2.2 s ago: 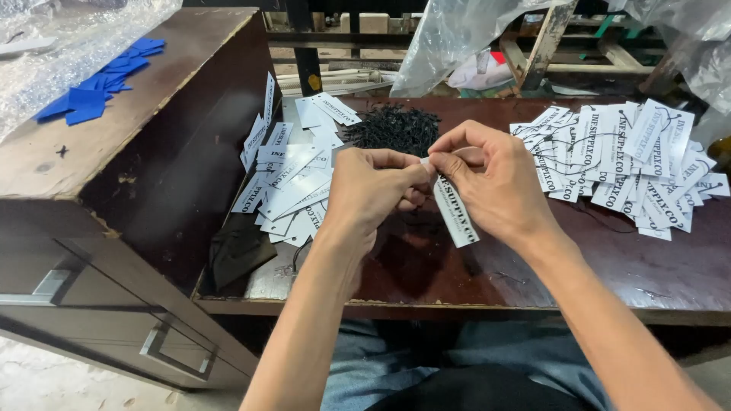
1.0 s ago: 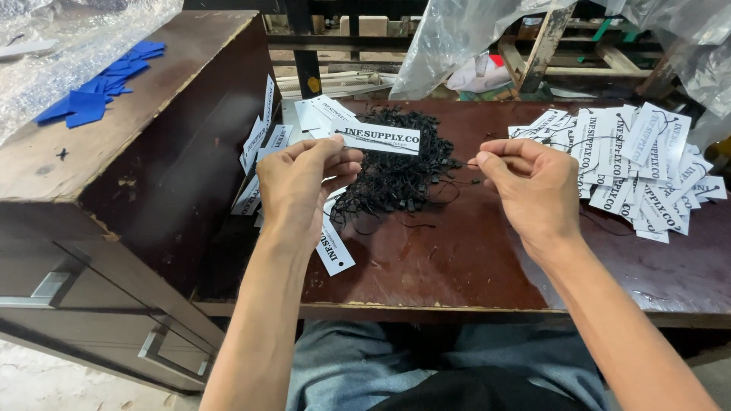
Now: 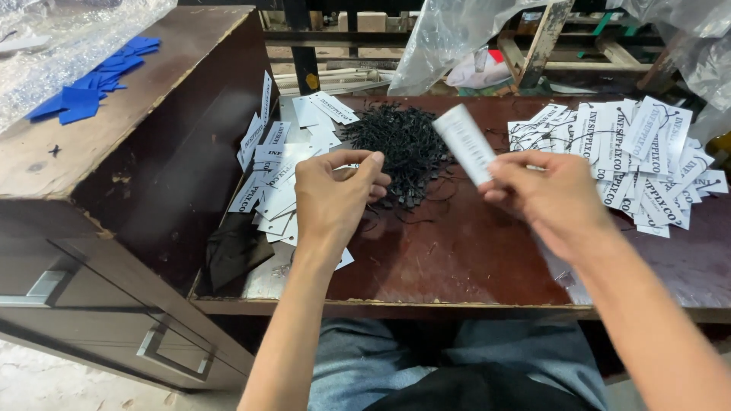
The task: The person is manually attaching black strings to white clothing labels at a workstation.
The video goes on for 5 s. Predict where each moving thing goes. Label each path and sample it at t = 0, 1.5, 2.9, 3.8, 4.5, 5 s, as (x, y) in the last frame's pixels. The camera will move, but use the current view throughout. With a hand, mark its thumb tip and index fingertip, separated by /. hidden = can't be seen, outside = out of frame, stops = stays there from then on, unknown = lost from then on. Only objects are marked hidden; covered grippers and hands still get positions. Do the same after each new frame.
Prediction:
white clothing label: (466, 145) (626, 186) stops
black string: hidden (455, 182) (428, 183) (447, 179) (459, 154) (449, 180)
left hand: (380, 153)/(385, 161) (372, 180)/(380, 177) (413, 191)/(427, 185) (457, 233)/(458, 240) (474, 243)/(465, 227) (311, 190)/(297, 174)
right hand: (488, 174)/(479, 168) (468, 181)/(466, 184) (427, 173)/(423, 186) (441, 124)/(434, 134) (449, 93)/(446, 101) (451, 157)/(448, 155)

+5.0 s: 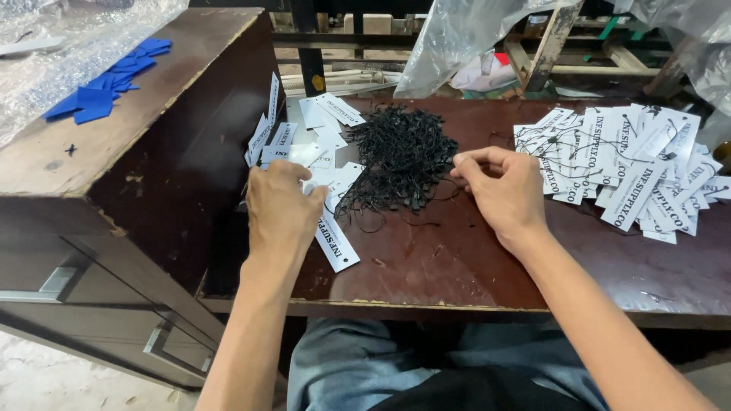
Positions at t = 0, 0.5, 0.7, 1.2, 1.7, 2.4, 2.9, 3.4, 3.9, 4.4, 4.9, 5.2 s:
white clothing label: (306, 180) (311, 169) (332, 157) (398, 164) (395, 157) (397, 160) (398, 160) (391, 155) (374, 143) (350, 147) (334, 143) (343, 140)
black string: (455, 183) (454, 184) (454, 185) (451, 186) (436, 181) (433, 181) (426, 178) (437, 171) (452, 156) (441, 160) (439, 163) (434, 169)
left hand: (318, 191)/(304, 175) (322, 167)/(313, 159) (346, 150)/(342, 155) (397, 158)/(396, 149) (392, 166)/(378, 148) (412, 173)/(381, 144) (407, 169)/(395, 157) (395, 166)/(384, 158) (378, 154)/(364, 145) (361, 152)/(345, 152) (345, 144)/(333, 145) (351, 142)/(335, 141)
right hand: (458, 160)/(454, 158) (458, 162)/(451, 162) (458, 163)/(451, 163) (455, 167)/(448, 165) (438, 178)/(434, 173) (428, 173)/(420, 177) (429, 171)/(425, 180) (453, 161)/(441, 165) (491, 150)/(491, 150) (500, 154)/(498, 157) (506, 166)/(505, 171) (491, 176)/(496, 175)

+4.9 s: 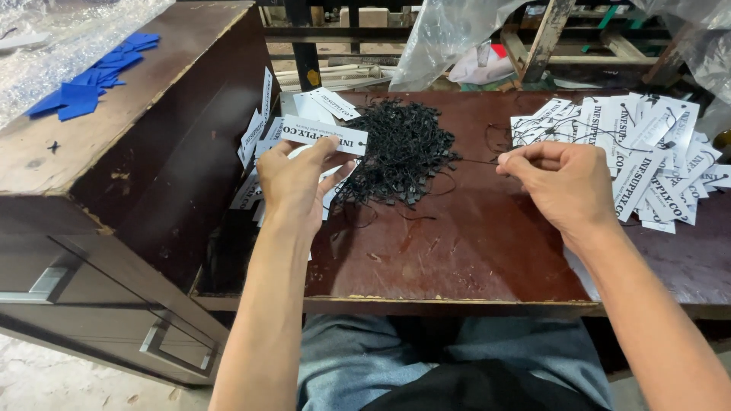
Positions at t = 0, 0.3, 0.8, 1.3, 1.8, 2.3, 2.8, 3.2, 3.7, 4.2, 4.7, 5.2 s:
white clothing label: (324, 137) (333, 135) (408, 145) (492, 119) (638, 114) (630, 120) stops
black string: (434, 156) (428, 163) (425, 187) (533, 160) hidden hidden hidden hidden hidden hidden hidden hidden
black string: hidden hidden hidden hidden hidden hidden (423, 175) (409, 176) (410, 180) (428, 176) (437, 156) (441, 168)
left hand: (337, 139)/(325, 140) (344, 137)/(327, 136) (403, 152)/(397, 143) (413, 145)/(409, 149) (396, 161)/(400, 163) (375, 162)/(376, 157) (379, 168)/(384, 163) (401, 172)/(406, 181) (408, 168)/(411, 167) (442, 207)/(447, 207) (408, 198)/(414, 189) (312, 185)/(318, 167)
right hand: (502, 159)/(501, 164) (487, 169)/(492, 168) (431, 174)/(428, 181) (499, 159)/(494, 155) (622, 127)/(623, 149) (445, 174)/(444, 165) (423, 167)/(420, 165) (416, 171)/(413, 169) (407, 183)/(405, 183) (420, 148)/(415, 150) (435, 127)/(435, 125) (429, 142)/(432, 139)

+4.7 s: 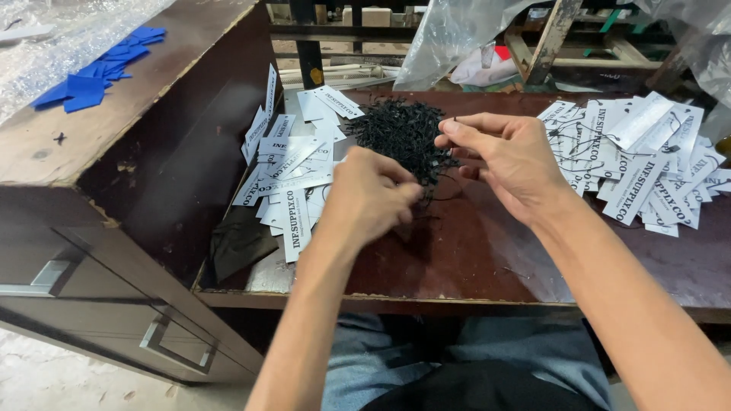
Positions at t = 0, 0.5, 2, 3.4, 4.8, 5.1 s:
white clothing label: (302, 182) hidden (403, 152) (416, 156) (425, 173) (411, 148)
black string: (443, 154) (447, 167) (418, 169) (425, 160) (425, 143) (420, 142)
left hand: (414, 195)/(420, 187) (316, 182)/(322, 164) (404, 159)/(412, 145) (430, 179)/(439, 156) (406, 144)/(403, 135) (379, 137)/(374, 131)
right hand: (442, 125)/(442, 123) (435, 140)/(439, 137) (417, 169)/(415, 169) (423, 152)/(424, 159) (433, 128)/(438, 123) (451, 132)/(454, 129)

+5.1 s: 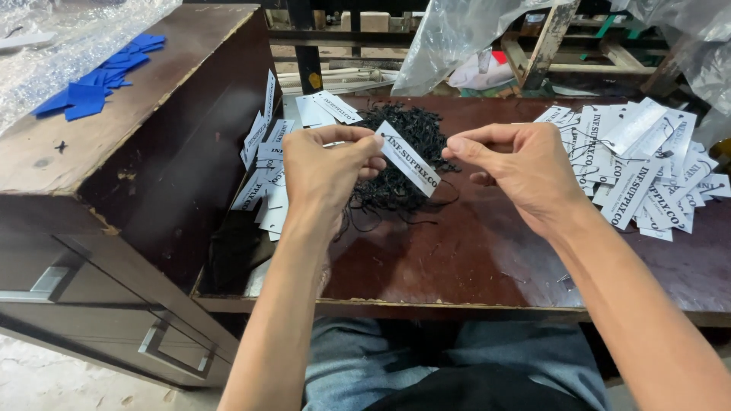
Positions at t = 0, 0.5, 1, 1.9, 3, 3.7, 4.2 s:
white clothing label: (407, 158) (375, 152) (379, 149) (621, 116) (636, 130) stops
black string: (417, 148) (409, 148) (403, 158) hidden hidden hidden hidden
left hand: (376, 143)/(372, 137) (345, 141)/(336, 138) (343, 136)/(336, 134) (392, 158)/(392, 157) (410, 177)/(411, 171) (435, 169)/(438, 173) (450, 183)/(445, 168)
right hand: (447, 139)/(450, 136) (466, 146)/(468, 142) (456, 176)/(459, 161) (655, 131)/(653, 124) (454, 172)/(451, 169) (442, 183)/(443, 173) (444, 157)/(433, 189)

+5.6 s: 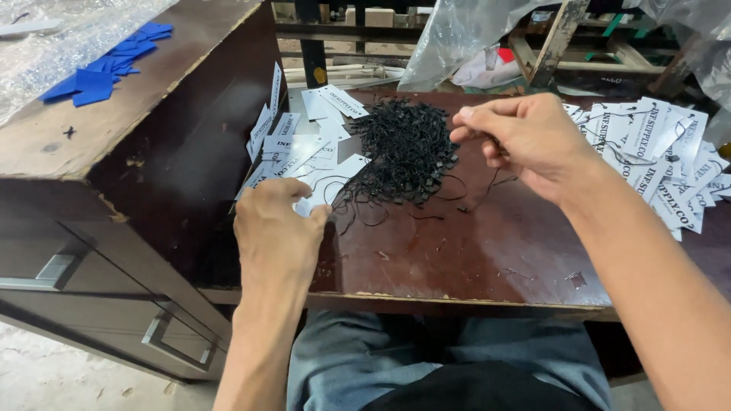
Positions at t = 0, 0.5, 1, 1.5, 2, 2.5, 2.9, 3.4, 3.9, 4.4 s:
white clothing label: (304, 153) (304, 153) (304, 153) (304, 153) (309, 148) (342, 134) (400, 174) (421, 174) (433, 178) (436, 182)
black string: (485, 183) (475, 186) (451, 193) (450, 194) (451, 191) (446, 190) stops
left hand: (324, 207)/(306, 188) (294, 214)/(284, 197) (280, 221)/(270, 201) (296, 195)/(281, 172) (307, 162)/(298, 149) (317, 150)/(328, 156) (382, 188)/(388, 161) (397, 190)/(417, 163) (398, 201)/(423, 178) (407, 209)/(429, 188)
right hand: (457, 118)/(449, 124) (458, 137)/(452, 138) (445, 181)/(442, 175) (445, 182)/(445, 175) (449, 178)/(447, 172) (443, 179)/(440, 171) (441, 179)/(436, 174) (439, 180)/(432, 177) (429, 187)/(434, 187) (437, 182)/(443, 188)

